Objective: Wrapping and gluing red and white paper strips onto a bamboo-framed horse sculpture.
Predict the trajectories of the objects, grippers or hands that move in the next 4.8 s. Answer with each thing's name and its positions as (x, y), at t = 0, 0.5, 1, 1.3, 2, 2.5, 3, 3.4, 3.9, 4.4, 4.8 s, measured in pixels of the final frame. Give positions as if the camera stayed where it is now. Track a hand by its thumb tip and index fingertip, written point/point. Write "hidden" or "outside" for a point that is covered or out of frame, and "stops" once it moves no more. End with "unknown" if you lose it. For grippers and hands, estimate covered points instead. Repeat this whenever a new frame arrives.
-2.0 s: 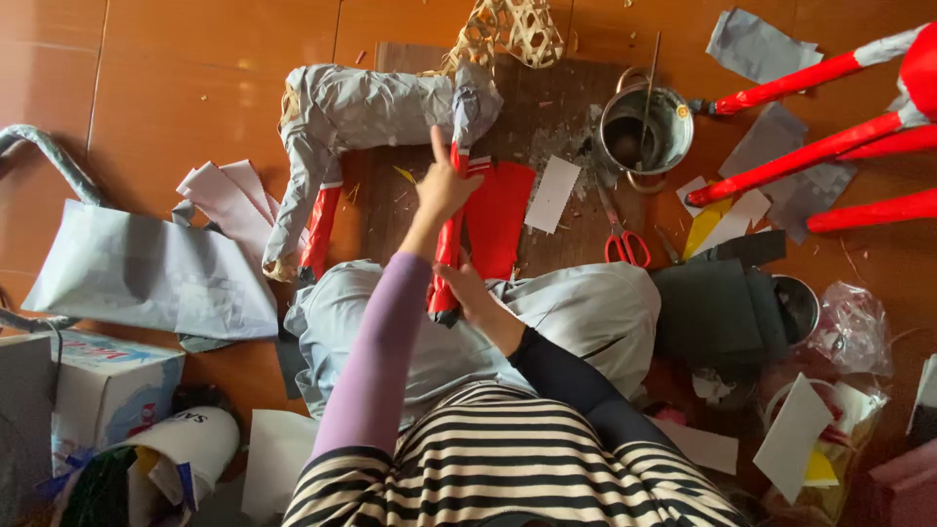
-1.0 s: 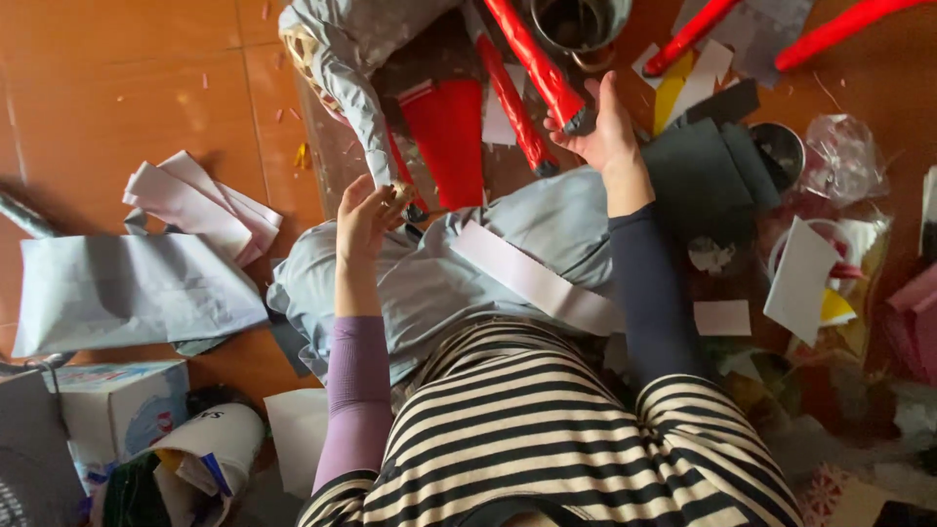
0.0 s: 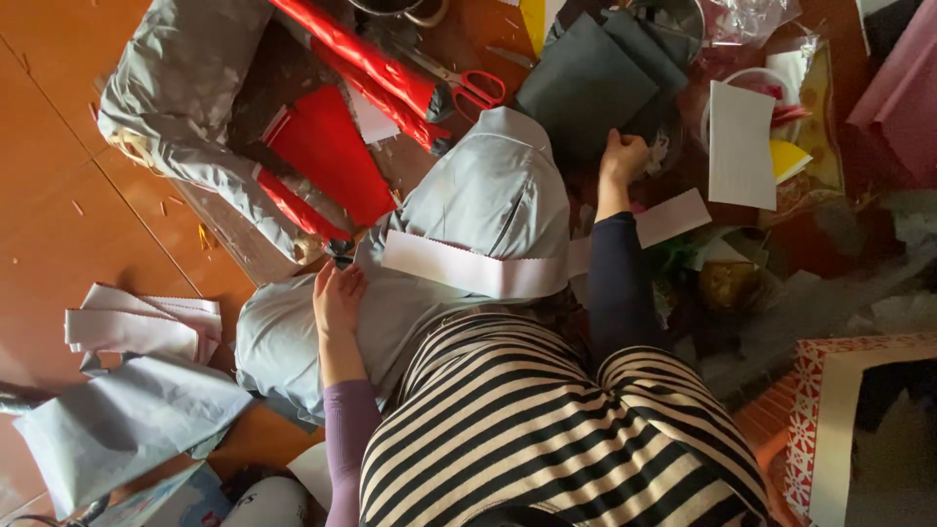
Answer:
bamboo-framed horse sculpture with grey body and red legs: (198, 66) (198, 66) (198, 66) (198, 66) (248, 217) (256, 202) stops
black paper sheet: (586, 88) (562, 90) (560, 82) (565, 98) (550, 107) (549, 105) (396, 240) (381, 258) (363, 251) (345, 260) (319, 257)
left hand: (333, 268)/(333, 256) (333, 277)/(336, 266) (339, 274)/(342, 265) (348, 273)/(350, 266) (268, 257)/(310, 242) (304, 260)/(334, 235) (393, 261)/(385, 236) (374, 268)/(373, 247) (357, 267)/(353, 249) (333, 273)/(328, 258) (304, 276)/(324, 257)
right hand: (617, 129)/(622, 139) (604, 113)/(607, 128) (601, 103)/(612, 113) (607, 118)/(618, 121) (558, 150)/(564, 125) (590, 119)/(600, 125) (364, 373)/(344, 360) outside (412, 231)/(427, 229) (380, 228)/(370, 201) (342, 229)/(317, 201)

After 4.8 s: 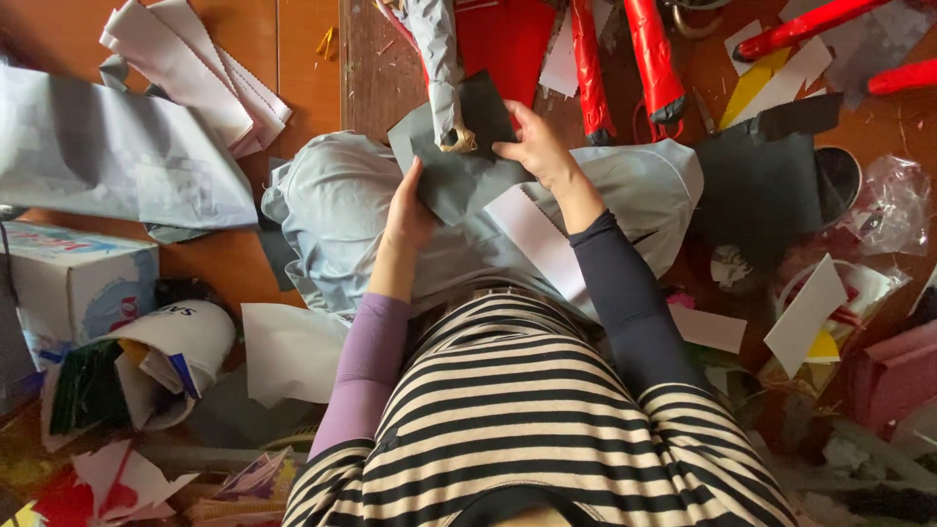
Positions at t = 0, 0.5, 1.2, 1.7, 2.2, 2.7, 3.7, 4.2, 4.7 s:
bamboo-framed horse sculpture with grey body and red legs: (435, 51) (435, 51) (435, 51) (435, 51) (435, 51) (435, 51) (437, 23) stops
black paper sheet: (461, 158) (461, 156) (469, 161) (467, 160) (463, 155) (453, 147) (457, 131) (463, 131) (468, 137)
left hand: (417, 159)/(444, 156) (424, 143)/(451, 141) (438, 140)/(452, 137) (430, 136)/(448, 132) (422, 146)/(435, 138) (415, 137)/(453, 136) (445, 122)/(455, 113) (455, 108)/(460, 99) (459, 90)/(454, 75)
right hand: (491, 148)/(487, 105) (491, 143)/(489, 123) (477, 150)/(474, 130) (484, 144)/(477, 132) (510, 153)/(516, 127) (483, 167)/(478, 156) (464, 115)/(479, 103) (459, 105)/(471, 104) (465, 99)/(473, 100)

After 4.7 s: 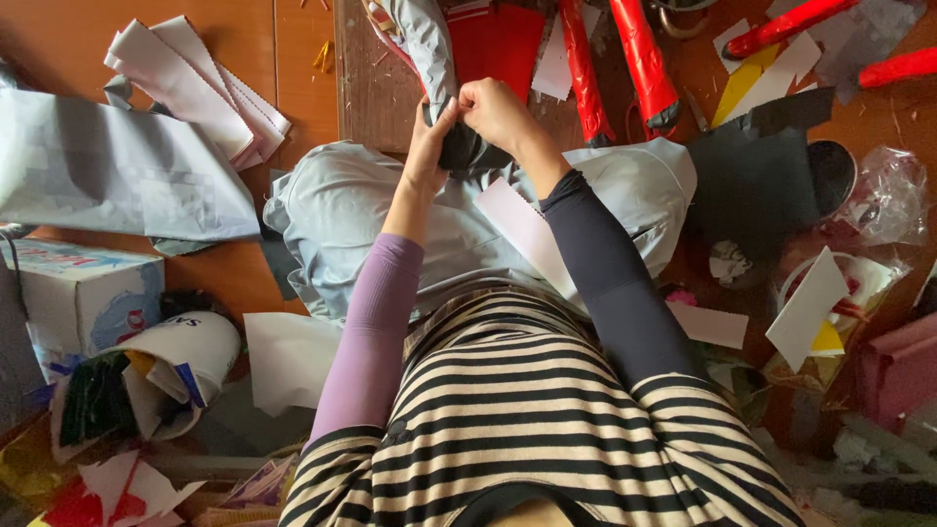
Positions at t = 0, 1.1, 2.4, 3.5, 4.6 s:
bamboo-framed horse sculpture with grey body and red legs: (427, 44) (427, 42) (426, 41) outside outside
black paper sheet: (461, 146) (472, 144) (462, 151) (435, 154) (433, 154)
long red paper strip with white back: (524, 234) (524, 234) (524, 234) (521, 223) (636, 22)
left hand: (450, 102)/(445, 87) (465, 112)/(457, 92) (470, 115)/(460, 97) (443, 120)/(444, 117) (442, 122)/(442, 116)
right hand: (457, 110)/(464, 111) (476, 127)/(479, 124) (472, 110)/(458, 97) (511, 195)/(519, 187) outside

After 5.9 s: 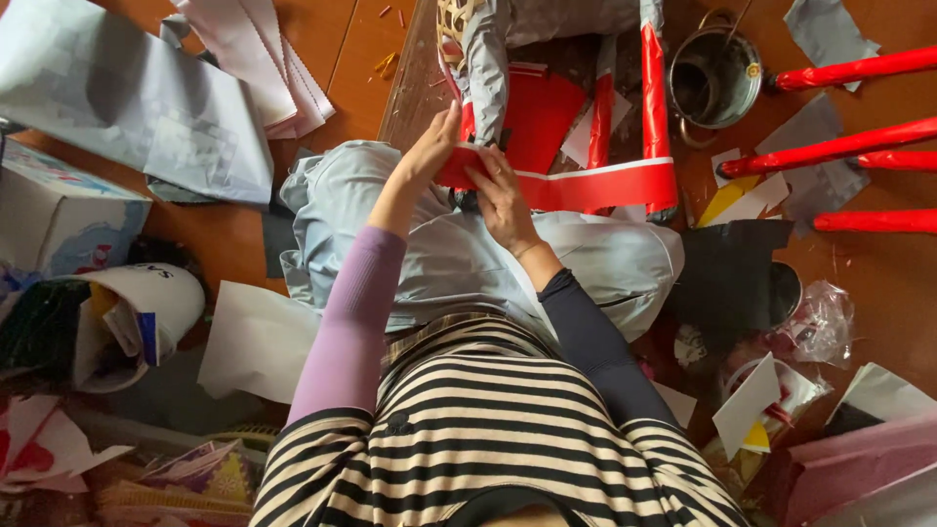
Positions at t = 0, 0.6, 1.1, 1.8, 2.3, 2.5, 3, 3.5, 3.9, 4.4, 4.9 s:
bamboo-framed horse sculpture with grey body and red legs: (542, 22) (518, 30) (518, 30) (502, 44) (505, 39) (512, 41) (506, 34) (526, 16) (559, 9) (549, 19) (544, 20)
black paper sheet: (468, 196) (476, 194) (476, 194) (486, 190) (489, 191) (491, 192) (493, 193) (485, 199) (485, 202) (484, 207) (482, 212)
long red paper strip with white back: (564, 187) (561, 173) (569, 164) (576, 155) (581, 159) (583, 154) (604, 121) (456, 146) (441, 24) (557, 140) (562, 153)
left hand: (457, 105)/(463, 110) (458, 153)/(462, 147) (451, 155)/(453, 157) (486, 153)/(493, 149) (501, 177)/(495, 154) (495, 173)/(491, 152) (469, 151)/(506, 166) (429, 147)/(373, 112) (531, 65)/(548, 20) (503, 158)/(490, 145) (496, 167)/(482, 149)
right hand: (483, 193)/(467, 167) (518, 186)/(503, 199) (523, 161)/(518, 161) (526, 156)/(524, 150) (504, 174)/(521, 141) (493, 160)/(522, 134) (472, 145)/(464, 146) (471, 154)/(469, 137) (463, 173)/(477, 149) (511, 151)/(508, 156) (491, 155)/(489, 152)

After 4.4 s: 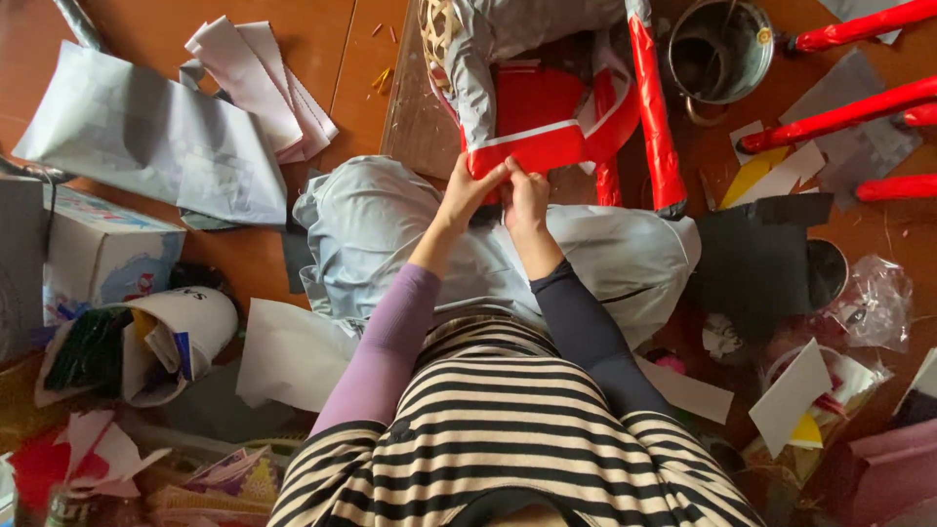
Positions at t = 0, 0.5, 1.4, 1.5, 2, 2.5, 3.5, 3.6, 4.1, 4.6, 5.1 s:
bamboo-framed horse sculpture with grey body and red legs: (539, 26) (534, 27) (530, 8) (522, 9) (535, 17) (539, 17) (525, 5) (532, 8) stops
black paper sheet: (488, 214) (486, 219) (487, 223) (487, 223) (487, 225) (493, 222) (479, 229) (484, 229) (484, 232) (480, 226) (477, 222)
long red paper strip with white back: (553, 143) (560, 156) (439, 20) (544, 108) (578, 142) (548, 131) (529, 108) (533, 114) (551, 122) (502, 130) (502, 131)
left hand: (503, 165)/(490, 153) (498, 174)/(483, 157) (515, 80)/(518, 55) (560, 130)/(581, 87) (509, 156)/(467, 125) (499, 152)/(466, 129) (493, 129)/(457, 82) (487, 131)/(466, 108) (500, 143)/(499, 139) (497, 140)/(499, 148) (499, 144)/(493, 152)
right hand: (512, 157)/(509, 163) (492, 163)/(491, 160) (459, 169)/(474, 133) (473, 152)/(495, 122) (519, 147)/(518, 141) (476, 137)/(489, 143) (520, 119)/(512, 122) (521, 122)/(522, 113) (545, 129)/(548, 126) (476, 199)/(482, 170) (477, 192)/(486, 166)

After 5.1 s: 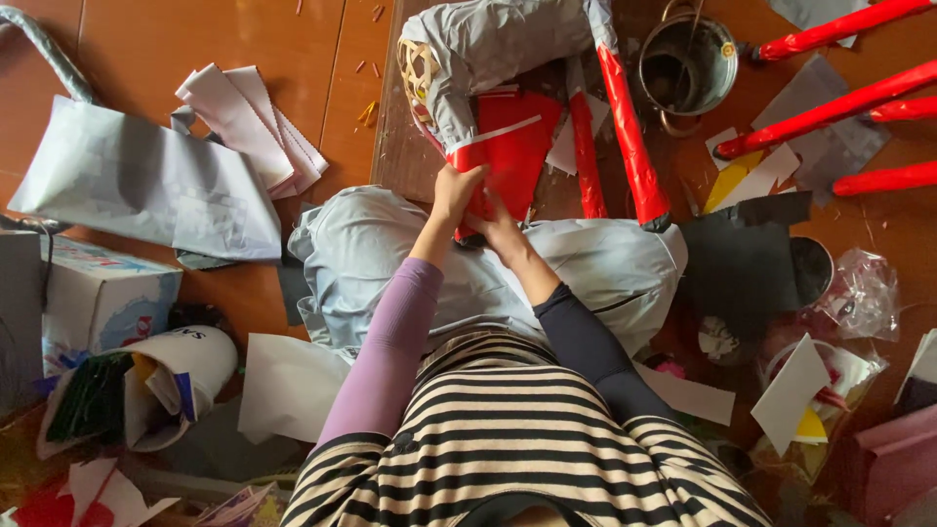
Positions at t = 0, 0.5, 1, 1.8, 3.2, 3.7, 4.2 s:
long red paper strip with white back: (486, 152) (507, 155) (495, 163) (460, 179) (468, 158) (444, 162) (448, 157)
thin glue brush stick: (691, 37) (691, 37) (691, 37) (691, 37) (691, 37) (691, 37) outside
left hand: (484, 165)/(480, 173) (481, 160)/(475, 153) (482, 171)/(487, 174) (459, 172)/(469, 178) (463, 142)/(444, 102) (428, 111)/(438, 115) (428, 114)/(437, 115)
right hand: (467, 211)/(473, 186) (507, 159)/(509, 162) (510, 165)/(514, 161) (469, 135)/(452, 147) (484, 124)/(482, 141) (554, 99)/(552, 87) outside

